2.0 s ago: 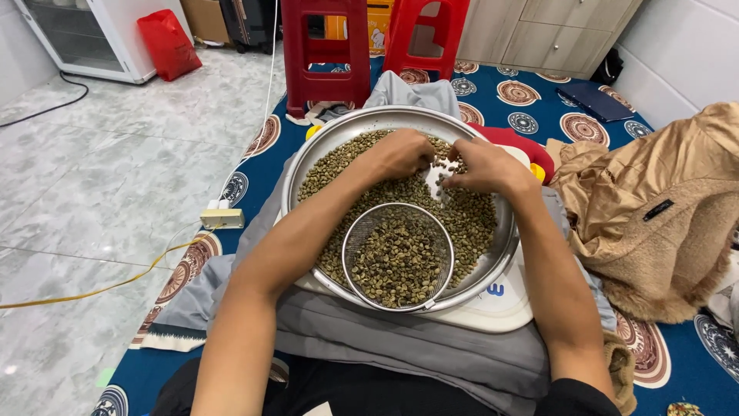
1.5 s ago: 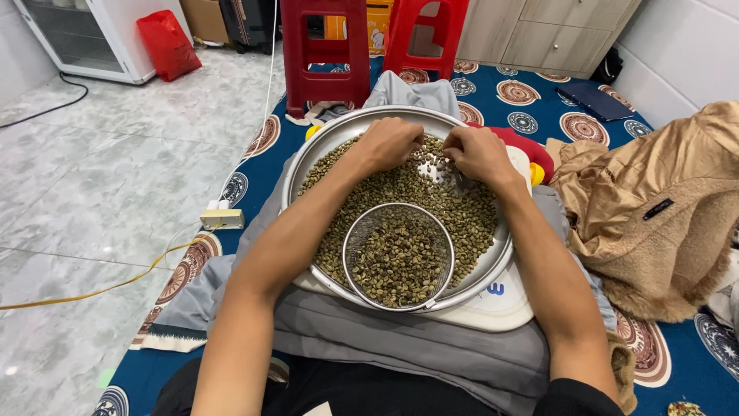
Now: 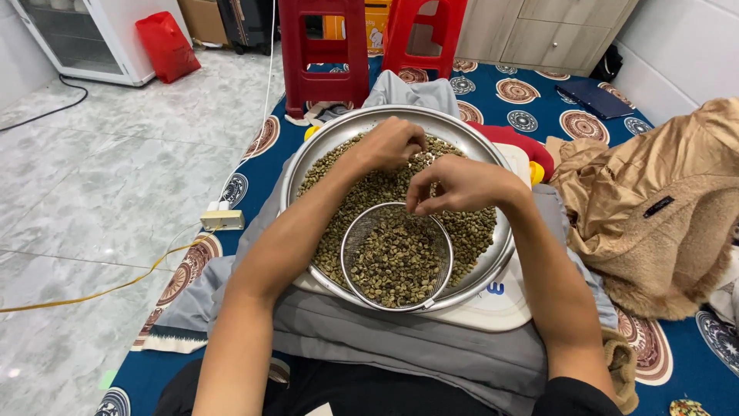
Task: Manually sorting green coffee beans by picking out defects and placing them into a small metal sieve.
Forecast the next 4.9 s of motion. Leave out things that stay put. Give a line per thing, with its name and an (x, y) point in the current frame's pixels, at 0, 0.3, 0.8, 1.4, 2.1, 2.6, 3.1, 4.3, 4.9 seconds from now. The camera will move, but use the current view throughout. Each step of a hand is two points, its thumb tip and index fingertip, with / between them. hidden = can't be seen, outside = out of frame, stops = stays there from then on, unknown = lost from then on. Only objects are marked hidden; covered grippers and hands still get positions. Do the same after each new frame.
left hand: (418, 151)/(421, 152) (396, 142)/(404, 143) (405, 148)/(406, 148) (404, 145)/(409, 148) (406, 151)/(406, 151) (403, 152)/(404, 150) (404, 151)/(407, 148) (402, 151)/(405, 144) (407, 155)/(409, 155)
right hand: (416, 205)/(411, 207) (432, 146)/(431, 142) (438, 151)/(442, 148) (444, 154)/(440, 150) (437, 156)/(432, 154) (436, 149)/(435, 143) (431, 159)/(428, 156) (400, 206)/(392, 216) (432, 149)/(432, 145)

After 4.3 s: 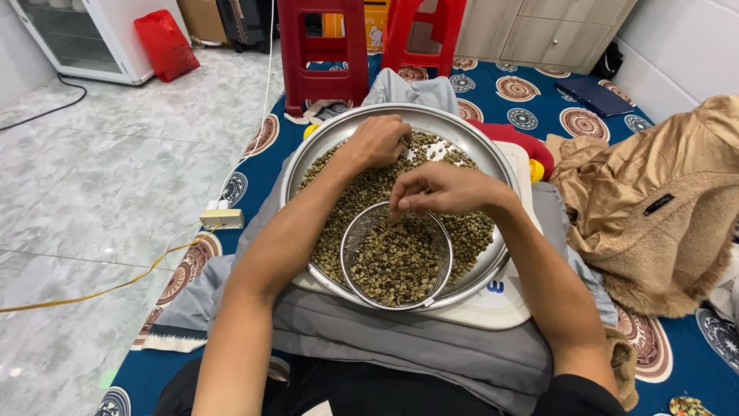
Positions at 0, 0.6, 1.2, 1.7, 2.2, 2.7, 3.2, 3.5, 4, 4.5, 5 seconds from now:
small round metal sieve: (396, 255) (396, 255) (396, 255) (396, 255) (404, 242) (425, 162) (428, 145) (436, 158) (409, 250) (398, 247) (398, 247)
left hand: (402, 147)/(405, 140) (407, 151)/(409, 151) (404, 147)/(407, 146) (411, 147)/(411, 145) (422, 137)/(424, 136) (413, 189)/(426, 196) (397, 277)/(429, 277) (423, 205)/(440, 197) (407, 140)/(430, 132) (355, 205)/(386, 206) (399, 146)/(402, 140)
right hand: (400, 202)/(392, 212) (432, 145)/(432, 141) (432, 154)/(431, 150) (414, 211)/(411, 200) (425, 201)/(421, 208) (459, 146)/(454, 156) (466, 138)/(465, 150) (472, 145)/(464, 151) (445, 216)/(430, 211) (446, 200)/(430, 211) (415, 146)/(415, 137)

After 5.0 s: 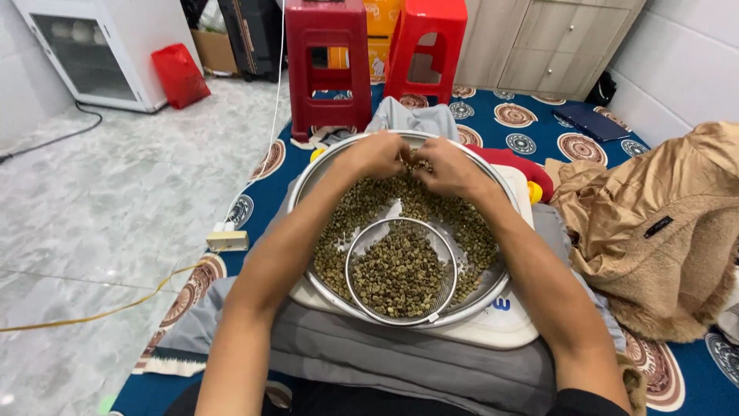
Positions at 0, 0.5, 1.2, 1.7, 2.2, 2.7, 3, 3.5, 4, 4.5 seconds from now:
left hand: (401, 175)/(404, 169) (387, 170)/(384, 167) (394, 176)/(392, 178) (401, 185)/(403, 186) (389, 172)/(386, 169) (401, 190)/(402, 188) (394, 177)/(392, 176) (398, 182)/(396, 184) (411, 249)/(409, 242) (397, 191)/(399, 189)
right hand: (417, 175)/(416, 166) (427, 169)/(428, 167) (422, 182)/(419, 179) (427, 174)/(425, 171) (430, 173)/(426, 171) (410, 188)/(406, 186) (417, 176)/(419, 179) (407, 187)/(411, 186) (404, 191)/(419, 189) (411, 189)/(413, 185)

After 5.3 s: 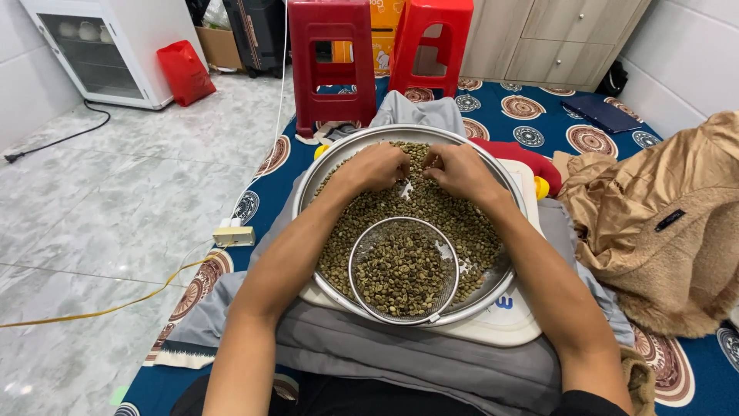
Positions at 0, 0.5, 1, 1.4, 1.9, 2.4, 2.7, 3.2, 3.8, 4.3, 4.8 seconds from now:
left hand: (400, 176)/(404, 178) (398, 174)/(402, 175) (403, 174)/(400, 174) (402, 186)/(396, 184) (402, 175)/(397, 174) (406, 161)/(401, 157) (402, 165)/(396, 160) (384, 167)/(387, 166) (399, 173)/(404, 174) (416, 200)/(416, 200) (403, 189)/(401, 186)
right hand: (429, 175)/(427, 169) (418, 205)/(406, 196) (425, 175)/(422, 174) (415, 189)/(414, 182) (424, 179)/(422, 177) (429, 167)/(424, 170) (429, 167)/(425, 168) (431, 169)/(434, 168) (434, 166)/(434, 165) (431, 187)/(429, 182) (435, 171)/(436, 168)

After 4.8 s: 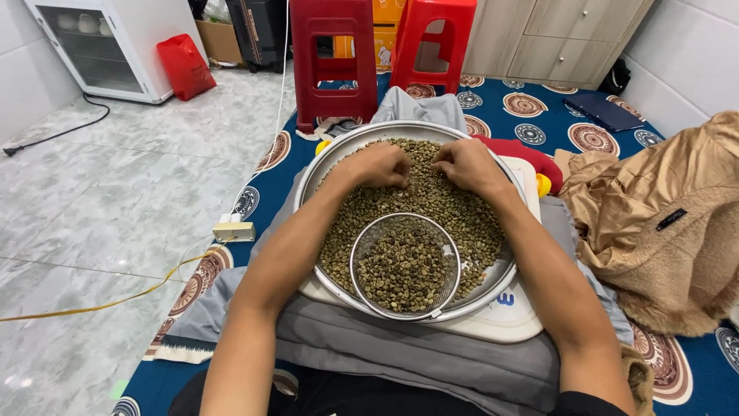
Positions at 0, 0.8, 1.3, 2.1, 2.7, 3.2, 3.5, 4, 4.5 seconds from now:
left hand: (404, 185)/(403, 182) (400, 173)/(403, 174) (398, 188)/(395, 193) (412, 174)/(411, 176) (396, 162)/(400, 163) (396, 165)/(398, 166) (393, 164)/(395, 164) (397, 165)/(393, 163) (400, 166)/(397, 166)
right hand: (436, 167)/(437, 165) (424, 188)/(421, 187) (420, 215)/(415, 211) (425, 177)/(427, 177) (424, 170)/(419, 171) (425, 184)/(423, 182) (415, 190)/(416, 179) (415, 178)/(416, 173) (424, 166)/(421, 158)

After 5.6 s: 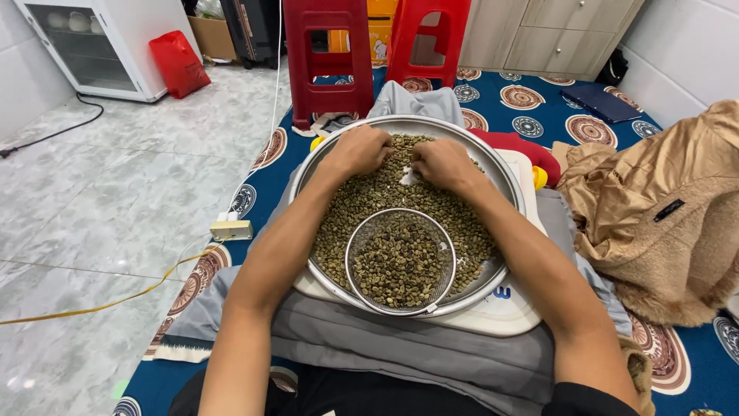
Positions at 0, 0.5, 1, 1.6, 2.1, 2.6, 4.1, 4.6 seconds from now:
left hand: (389, 154)/(387, 153) (391, 160)/(394, 161) (389, 168)/(386, 166) (396, 154)/(389, 154) (416, 196)/(416, 199) (382, 211)/(374, 197) (390, 162)/(390, 162) (375, 176)/(381, 176)
right hand: (415, 165)/(414, 164) (423, 154)/(419, 155) (439, 154)/(438, 150) (431, 164)/(433, 165) (428, 165)/(428, 170) (403, 258)/(399, 247) (419, 162)/(417, 166) (423, 163)/(421, 163)

